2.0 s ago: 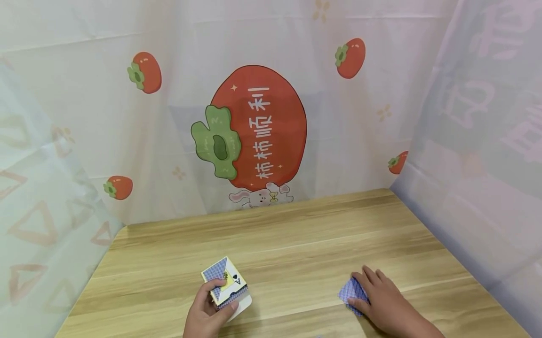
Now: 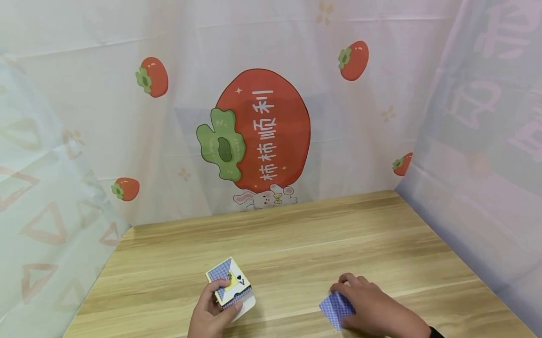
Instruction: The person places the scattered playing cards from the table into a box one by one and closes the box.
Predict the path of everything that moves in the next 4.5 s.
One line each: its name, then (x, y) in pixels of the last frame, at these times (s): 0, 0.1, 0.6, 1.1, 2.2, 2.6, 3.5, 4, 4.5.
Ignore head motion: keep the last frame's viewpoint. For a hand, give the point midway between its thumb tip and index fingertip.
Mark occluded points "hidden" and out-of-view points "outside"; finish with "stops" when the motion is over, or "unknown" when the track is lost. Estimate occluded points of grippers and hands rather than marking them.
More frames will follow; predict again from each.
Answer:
blue-backed playing card: (339, 309) (340, 311) (341, 314) (341, 315) (287, 315) (265, 314) (261, 312) (258, 314) (249, 312)
right hand: (331, 311) (335, 314) (337, 318) (336, 319) (280, 319) (255, 311) (252, 307) (251, 311) (251, 304)

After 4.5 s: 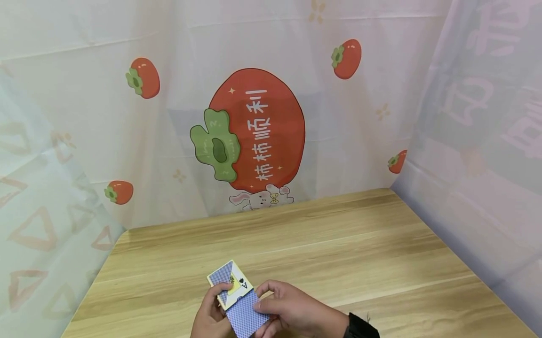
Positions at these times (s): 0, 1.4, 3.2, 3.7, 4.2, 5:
right hand: (249, 306) (289, 319) unknown

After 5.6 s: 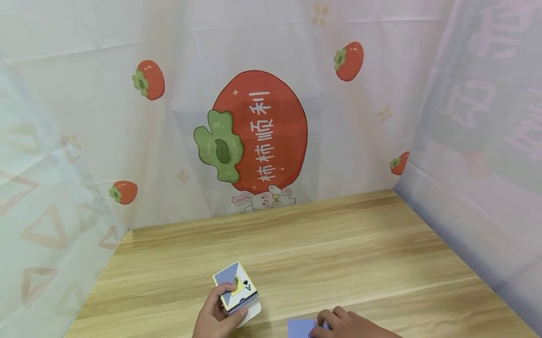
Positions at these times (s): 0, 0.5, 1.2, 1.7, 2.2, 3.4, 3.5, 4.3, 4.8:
blue-backed playing card: (306, 330) (306, 330) (305, 329) (301, 326) (278, 301) (259, 316) (257, 316) (246, 307) hidden
right hand: outside outside outside (291, 334) (273, 303) (251, 311) (250, 310) (255, 304) (258, 296)

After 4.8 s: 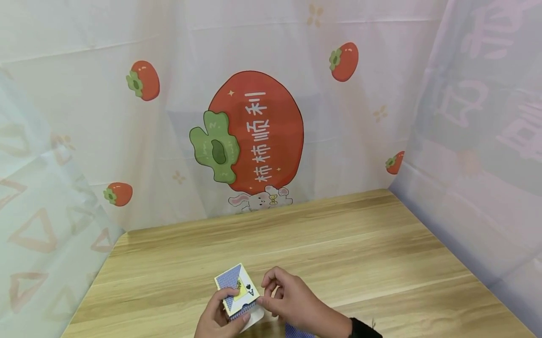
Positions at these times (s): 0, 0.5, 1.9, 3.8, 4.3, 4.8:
blue-backed playing card: (298, 331) (298, 331) (298, 331) hidden (287, 332) (285, 336)
right hand: (255, 297) (273, 297) (285, 335) unknown

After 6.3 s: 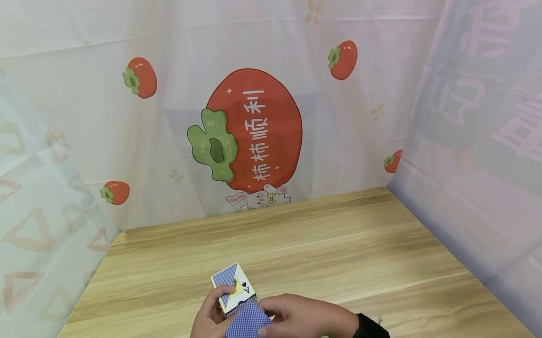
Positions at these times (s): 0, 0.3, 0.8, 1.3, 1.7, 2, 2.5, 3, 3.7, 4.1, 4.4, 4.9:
playing card box: (233, 288) (232, 287) (229, 285) (228, 285) (233, 287) (237, 289) (244, 291) (259, 277) (263, 324) (259, 323) stops
blue-backed playing card: (248, 323) (248, 317) (248, 322) (246, 315) (243, 306) hidden hidden hidden hidden hidden hidden hidden
left hand: (236, 303) (233, 306) (231, 303) (231, 301) (237, 303) (240, 303) (247, 308) (237, 296) (254, 309) (249, 303) stops
right hand: (254, 332) (254, 328) (252, 329) (250, 318) (251, 307) (253, 300) (255, 305) (269, 280) (253, 309) (251, 299) stops

